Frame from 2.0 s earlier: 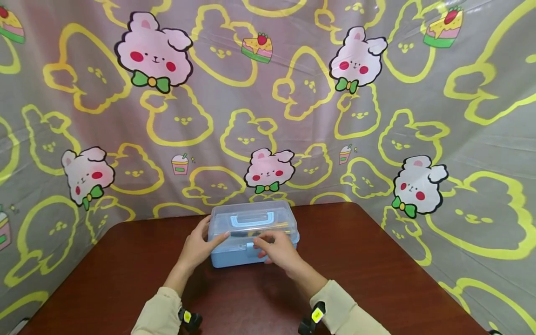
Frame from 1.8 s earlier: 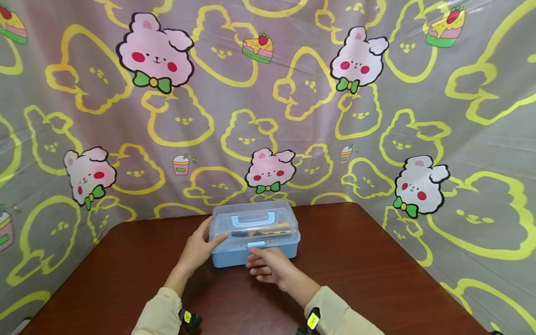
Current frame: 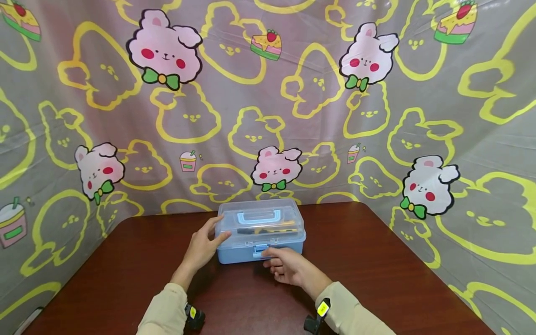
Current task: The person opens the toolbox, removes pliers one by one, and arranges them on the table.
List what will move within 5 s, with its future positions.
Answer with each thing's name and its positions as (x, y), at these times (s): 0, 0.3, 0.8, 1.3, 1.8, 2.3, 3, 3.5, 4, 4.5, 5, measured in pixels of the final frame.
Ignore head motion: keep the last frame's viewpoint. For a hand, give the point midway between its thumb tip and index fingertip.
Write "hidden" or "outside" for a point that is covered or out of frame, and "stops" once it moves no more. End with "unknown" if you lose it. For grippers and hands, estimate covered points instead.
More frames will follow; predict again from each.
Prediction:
left hand: (228, 225) (227, 225) (227, 225) (217, 226) (217, 237) (220, 237) (221, 227) (219, 222) (217, 217) (216, 216) (215, 213)
right hand: (261, 257) (262, 264) (271, 262) (299, 237) (300, 236) (297, 235) (298, 223) (298, 219) (299, 216) (299, 214) (298, 211)

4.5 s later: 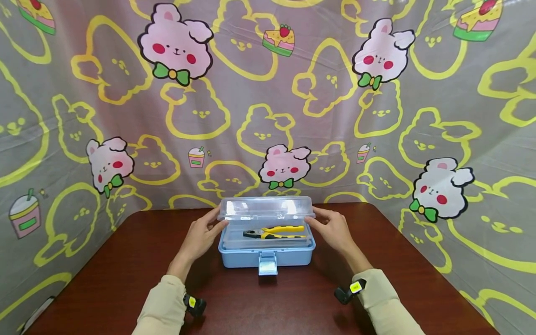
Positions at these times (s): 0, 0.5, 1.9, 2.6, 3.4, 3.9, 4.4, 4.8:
left hand: (224, 213) (223, 210) (225, 189) (227, 181) (226, 190) (228, 194) (232, 200) (231, 203)
right hand: (308, 213) (307, 211) (305, 192) (303, 184) (301, 188) (296, 192) (295, 198) (294, 202)

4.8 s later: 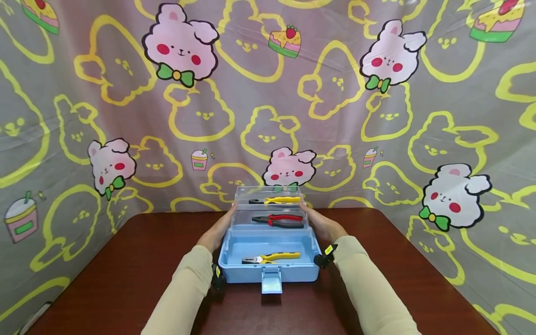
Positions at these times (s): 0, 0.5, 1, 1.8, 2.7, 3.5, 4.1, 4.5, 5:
yellow and black handled pliers: (275, 200) (275, 200) (275, 200) (275, 200) (271, 201) (276, 199) (303, 193) (324, 200) (342, 210)
left hand: (234, 207) (231, 211) (228, 220) (237, 248) stops
right hand: (299, 207) (304, 207) (305, 199) (283, 203) (280, 204) (285, 202) (313, 199) (332, 204) (350, 215)

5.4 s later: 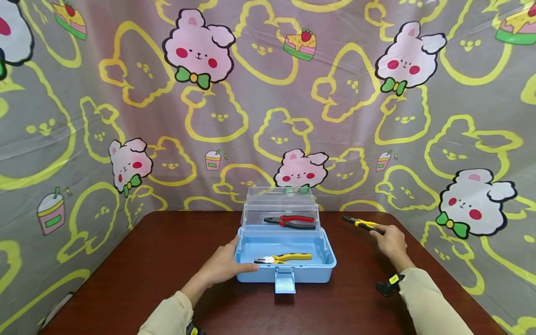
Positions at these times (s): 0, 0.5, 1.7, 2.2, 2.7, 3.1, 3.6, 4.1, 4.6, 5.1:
yellow and black handled pliers: (364, 224) (373, 236) (375, 235) (385, 241) stops
right hand: (373, 230) (383, 243) (375, 232) (359, 225) (344, 219) (325, 216) (306, 216) (298, 218) (293, 222) (292, 221)

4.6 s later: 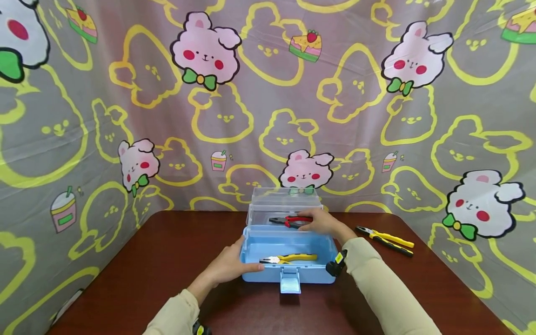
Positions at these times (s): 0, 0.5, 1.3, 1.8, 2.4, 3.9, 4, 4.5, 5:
red and black handled pliers: (293, 221) (293, 220) (296, 218) (302, 215) (319, 213) (379, 247) (380, 250) (382, 253) (388, 257)
right hand: (298, 223) (297, 221) (302, 222) (307, 219) (323, 214) (382, 251) (382, 252) (381, 254) (378, 249)

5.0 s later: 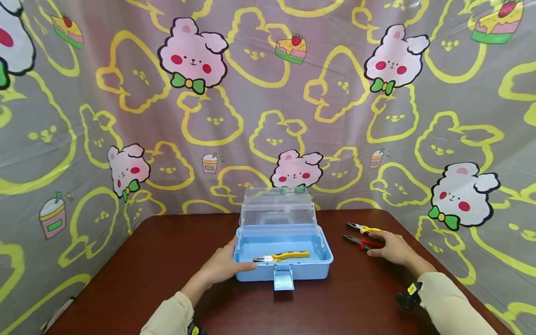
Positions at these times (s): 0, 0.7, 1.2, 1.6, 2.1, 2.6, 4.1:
yellow and black handled pliers with shiny jaws: (281, 256) (281, 256) (281, 256) (281, 256) (281, 256) (280, 256) (289, 246)
right hand: (368, 243) (322, 223) (294, 232) (281, 242) (284, 256) (290, 258) (298, 248)

